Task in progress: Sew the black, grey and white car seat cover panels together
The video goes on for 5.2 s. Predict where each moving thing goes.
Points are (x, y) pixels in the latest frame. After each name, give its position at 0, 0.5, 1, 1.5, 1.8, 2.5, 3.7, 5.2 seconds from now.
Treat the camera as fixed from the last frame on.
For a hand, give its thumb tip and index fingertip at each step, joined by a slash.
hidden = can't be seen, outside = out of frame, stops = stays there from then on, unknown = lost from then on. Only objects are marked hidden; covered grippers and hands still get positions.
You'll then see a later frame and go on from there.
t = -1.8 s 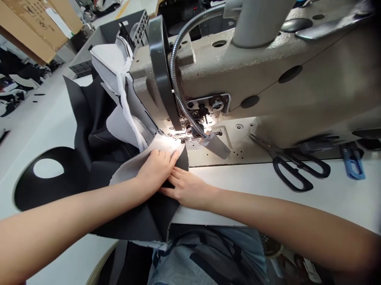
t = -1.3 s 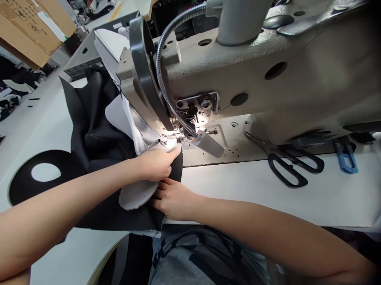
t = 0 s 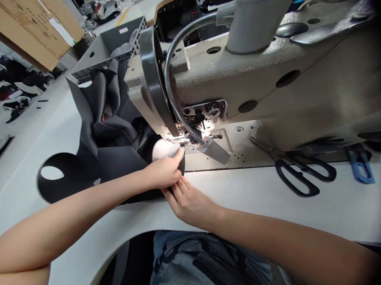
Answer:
black, grey and white car seat cover: (116, 139) (112, 137) (112, 136) (102, 131) (89, 161) (100, 148) (109, 149) (108, 154)
left hand: (175, 171)/(181, 152) (176, 165)/(182, 160) (176, 160)/(180, 158) (82, 163)/(102, 160) (88, 246)/(106, 247) (178, 173)/(174, 176) (175, 152)/(176, 152) (178, 176)/(172, 174)
right hand: (172, 197)/(163, 183) (181, 185)/(173, 175) (182, 174)/(174, 165) (154, 198)/(148, 195) unknown

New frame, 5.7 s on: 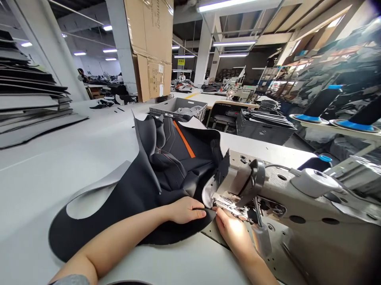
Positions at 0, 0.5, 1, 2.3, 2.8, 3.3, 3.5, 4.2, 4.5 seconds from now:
black, grey and white car seat cover: (161, 180) (160, 181) (164, 179) (169, 173) (173, 172) (173, 173) (172, 174) (174, 174) (169, 182)
left hand: (207, 214)/(195, 216) (206, 214)/(195, 216) (207, 212)/(194, 214) (215, 217)/(209, 218) (211, 203)/(209, 203) (209, 211)/(209, 214) (210, 210)/(209, 215) (208, 207)/(203, 207) unknown
right hand: (219, 213)/(211, 211) (219, 214)/(212, 211) (220, 212)/(211, 209) (215, 229)/(207, 220) (202, 244)/(200, 225) (207, 241)/(200, 224) (209, 238)/(201, 223) (216, 238)/(205, 219) (220, 247)/(205, 222)

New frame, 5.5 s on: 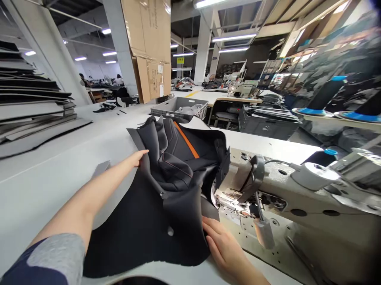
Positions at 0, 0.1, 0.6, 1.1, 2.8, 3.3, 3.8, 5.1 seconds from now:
black, grey and white car seat cover: (170, 190) (175, 188) (188, 185) (161, 198) (133, 184) (126, 205) (142, 217) (155, 220)
right hand: (205, 237)/(195, 223) (204, 238)/(193, 221) (203, 239)/(194, 220) (209, 240)/(200, 219) (160, 204)/(159, 192) (165, 282)/(158, 253) (184, 243)/(182, 242) (210, 245)/(203, 232)

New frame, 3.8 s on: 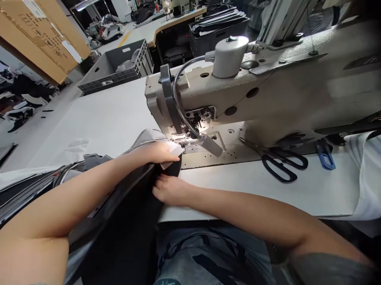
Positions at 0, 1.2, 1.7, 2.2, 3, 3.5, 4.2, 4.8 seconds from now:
black, grey and white car seat cover: (104, 206) (117, 199) (116, 204) (118, 206) (105, 207) (109, 206) (116, 197) (120, 177)
left hand: (180, 160)/(166, 163) (169, 163)/(182, 151) (170, 168)/(179, 158) (180, 159)/(185, 159) (160, 202)/(171, 177) (168, 193)/(171, 179) (179, 184)/(186, 178) (177, 161)/(185, 156)
right hand: (162, 195)/(161, 195) (182, 183)/(174, 177) (176, 193)/(166, 186) (178, 181)/(174, 180) (159, 230)/(155, 222) (178, 213)/(171, 203) (177, 214)/(171, 203) (184, 181)/(176, 176)

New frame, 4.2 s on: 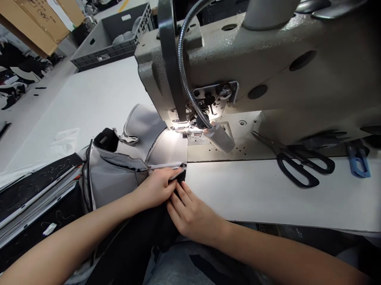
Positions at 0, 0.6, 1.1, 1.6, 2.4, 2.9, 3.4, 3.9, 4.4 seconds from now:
black, grey and white car seat cover: (104, 190) (110, 167) (109, 166) (107, 172) (108, 170) (107, 170) (104, 171) (108, 167) (109, 168)
left hand: (176, 179)/(185, 172) (177, 152)/(186, 147) (177, 150)/(184, 144) (177, 148)/(182, 146) (176, 147)/(184, 149) (178, 149)/(182, 140) (165, 163)/(171, 167) (171, 161)/(180, 144) (174, 159)/(182, 145)
right hand: (172, 212)/(167, 198) (183, 176)/(174, 169) (188, 169)/(175, 165) (195, 149)/(186, 140) (196, 150)/(189, 147) (187, 173)/(187, 175) (158, 181)/(154, 181) (172, 177)/(170, 176) (181, 180)/(174, 169)

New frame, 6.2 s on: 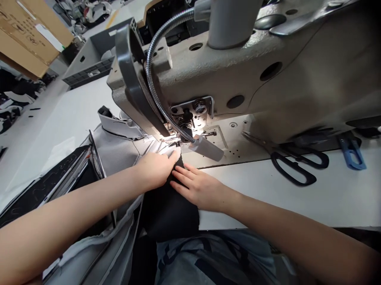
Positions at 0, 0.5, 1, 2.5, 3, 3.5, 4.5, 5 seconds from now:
black, grey and white car seat cover: (107, 170) (105, 170) (104, 183) (103, 184) (108, 189) (108, 189) (109, 191) (110, 198)
left hand: (165, 168)/(174, 157) (166, 168)/(175, 157) (166, 175)/(176, 153) (172, 173)/(177, 152) (171, 185)/(175, 157) (173, 184)/(175, 156) (173, 179)/(177, 154) (174, 244)/(179, 200)
right hand: (183, 187)/(172, 180) (186, 204)/(169, 194) (186, 216)/(165, 203) (153, 232)/(152, 234) unknown

